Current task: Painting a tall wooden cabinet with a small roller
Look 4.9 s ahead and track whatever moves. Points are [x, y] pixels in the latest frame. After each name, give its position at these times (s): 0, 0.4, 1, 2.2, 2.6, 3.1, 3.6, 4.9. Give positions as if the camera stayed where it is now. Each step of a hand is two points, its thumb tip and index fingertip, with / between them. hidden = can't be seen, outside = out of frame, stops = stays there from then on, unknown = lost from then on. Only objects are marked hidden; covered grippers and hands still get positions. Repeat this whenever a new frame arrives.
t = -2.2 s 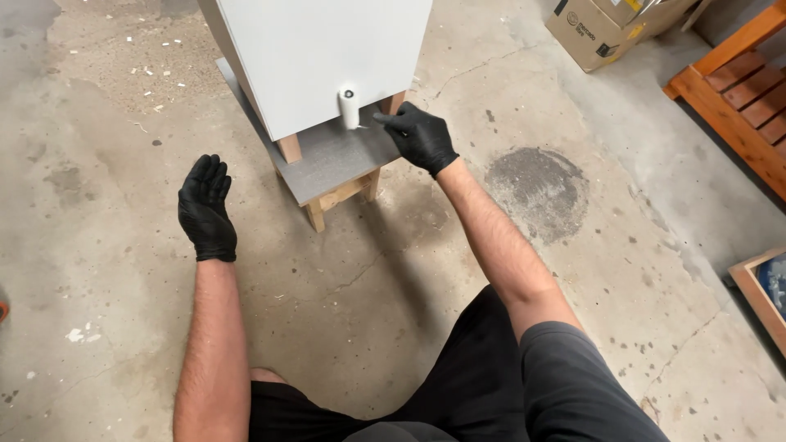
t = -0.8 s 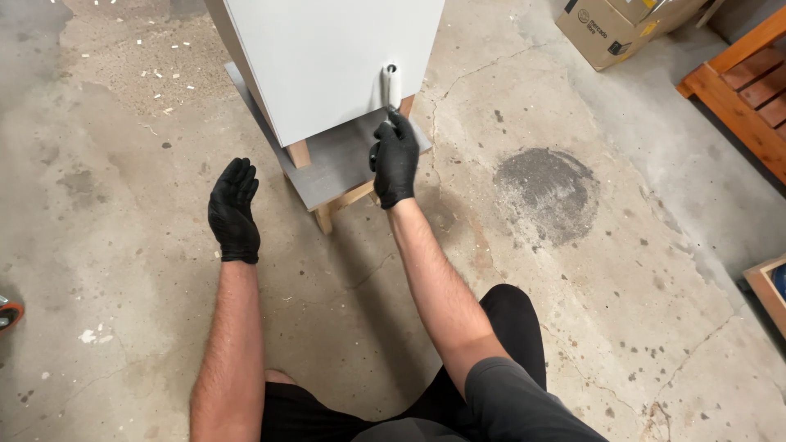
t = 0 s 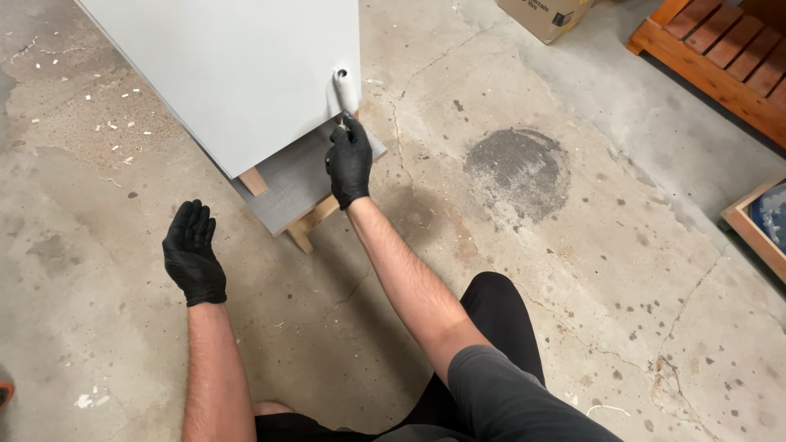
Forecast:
small white paint roller: [345, 95] [360, 88] [362, 92] [292, 167] [238, 164] outside hidden hidden
left hand: [169, 232]/[186, 206] [165, 234]/[182, 209] [165, 236]/[184, 209] [166, 232]/[180, 207] [159, 229]/[173, 204] [99, 182]/[123, 149] unknown
right hand: [340, 125]/[345, 114] [345, 122]/[350, 110] [348, 123]/[353, 111] [310, 207]/[305, 188] [265, 210]/[252, 191] [164, 91]/[135, 37] unknown

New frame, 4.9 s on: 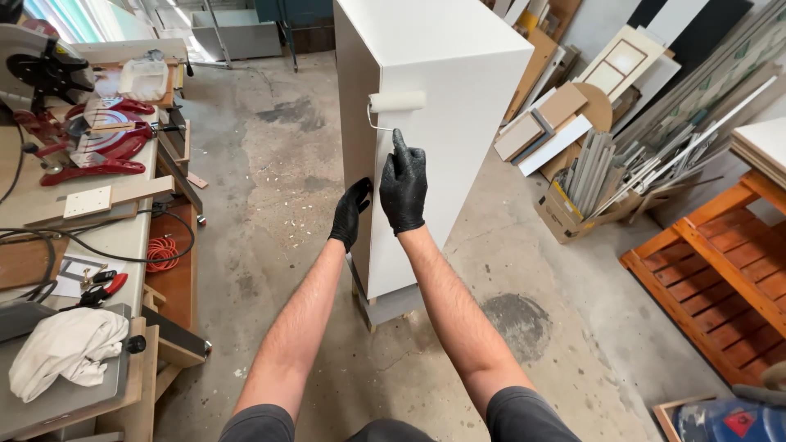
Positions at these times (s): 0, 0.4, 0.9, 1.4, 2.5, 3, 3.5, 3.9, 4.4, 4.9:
small white paint roller: [397, 103] [395, 93] [399, 104] [398, 93] [379, 289] [383, 301] [385, 283] [390, 250] [403, 186] [422, 91]
left hand: [358, 186]/[365, 178] [357, 186]/[365, 178] [358, 187]/[367, 180] [354, 193]/[365, 184] [354, 229]/[359, 221] [354, 243]/[347, 231] [345, 225]/[355, 219] [343, 210]/[356, 202] [348, 210]/[358, 204] [350, 210]/[360, 204]
right hand: [394, 153]/[399, 126] [395, 145]/[399, 118] [397, 160]/[399, 135] [397, 150]/[402, 126] [382, 309]/[382, 297] [386, 318]/[385, 311] [389, 303]/[388, 294] [396, 275]/[396, 261] [404, 221]/[406, 206] [422, 140]/[426, 120]

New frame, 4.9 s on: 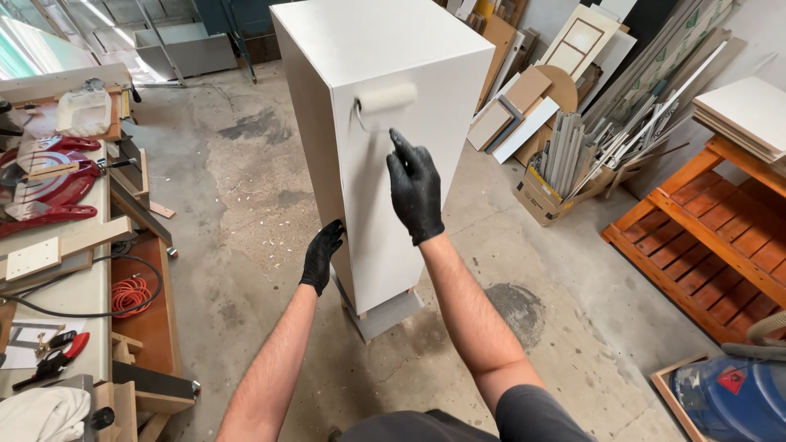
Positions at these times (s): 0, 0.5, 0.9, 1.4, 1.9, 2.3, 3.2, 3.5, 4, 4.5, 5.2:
small white paint roller: [386, 99] [398, 100] [393, 209] [387, 271] [382, 301] [390, 304] [397, 245] [403, 209] [411, 112] [429, 84] [408, 243]
left hand: [326, 230]/[336, 221] [326, 231]/[336, 222] [328, 235]/[336, 224] [326, 241]/[335, 230] [339, 259]/[337, 249] [343, 260]/[336, 247] [324, 250]/[335, 240] stops
right hand: [393, 153]/[395, 131] [404, 155]/[407, 132] [399, 239]/[401, 224] [393, 292]/[393, 281] [388, 321]/[387, 310] [396, 319]/[394, 313] [408, 273]/[405, 259] [413, 241]/[411, 225] [418, 159]/[420, 139] [437, 140]/[440, 116] [415, 268]/[414, 254]

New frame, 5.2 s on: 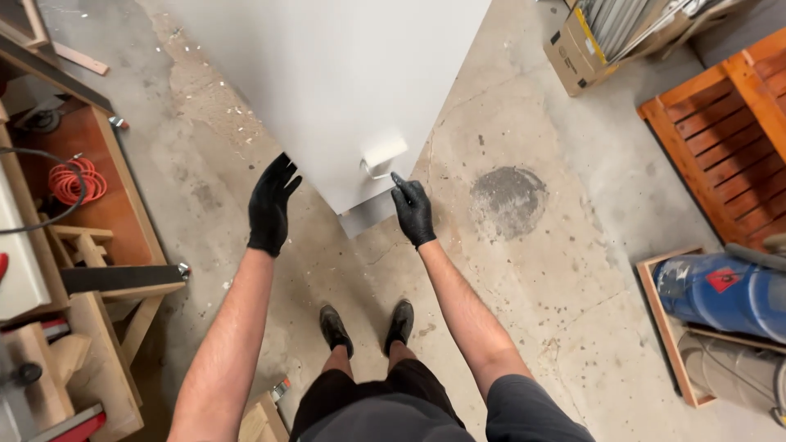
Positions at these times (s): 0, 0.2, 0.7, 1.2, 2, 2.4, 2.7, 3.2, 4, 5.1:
small white paint roller: [384, 153] [384, 175] [377, 193] [384, 192] [396, 127] [414, 22] outside outside [404, 159] [400, 180]
left hand: [262, 177]/[280, 156] [266, 177]/[283, 158] [285, 178]/[291, 166] [272, 179]/[283, 166] [268, 173]/[282, 155] [273, 166]/[285, 149] [271, 165]/[285, 149] [269, 171]/[286, 153] [272, 184]/[286, 161] [280, 182]/[287, 160]
right hand: [393, 188]/[393, 171] [391, 202]/[390, 188] [385, 215]/[384, 205] [389, 209]/[388, 202] [411, 169]/[408, 150] [426, 103]/[429, 69] [451, 0]/outside [475, 17]/outside [412, 187]/[412, 173] [407, 198]/[406, 191]

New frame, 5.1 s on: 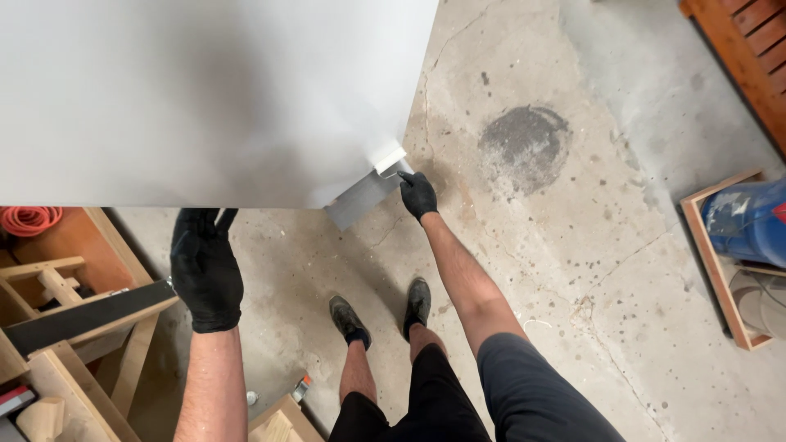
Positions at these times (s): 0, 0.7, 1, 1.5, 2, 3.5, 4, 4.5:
small white paint roller: [389, 160] [383, 79] outside hidden outside [402, 156] [414, 120] outside
left hand: [190, 234]/[195, 196] [184, 228]/[200, 185] [193, 213]/[204, 176] [193, 200]/[209, 172] [187, 225]/[205, 189] [191, 229]/[202, 200] [176, 235]/[196, 198] [201, 204]/[215, 175]
right hand: [401, 181]/[398, 172] [418, 150]/[411, 119] [446, 56]/outside unknown

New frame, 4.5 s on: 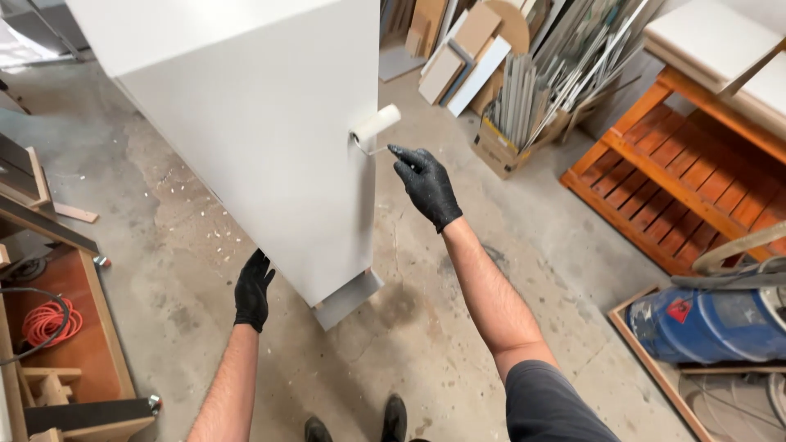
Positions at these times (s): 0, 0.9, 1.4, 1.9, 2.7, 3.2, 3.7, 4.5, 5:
small white paint roller: [376, 125] [324, 42] [382, 278] [318, 370] outside outside outside outside outside
left hand: [248, 265]/[258, 251] [254, 265]/[261, 251] [263, 325]/[270, 314] outside outside outside outside outside outside
right hand: [395, 166]/[391, 150] [347, 120]/[343, 88] [392, 306]/[390, 296] [345, 383]/[340, 378] outside outside outside outside outside

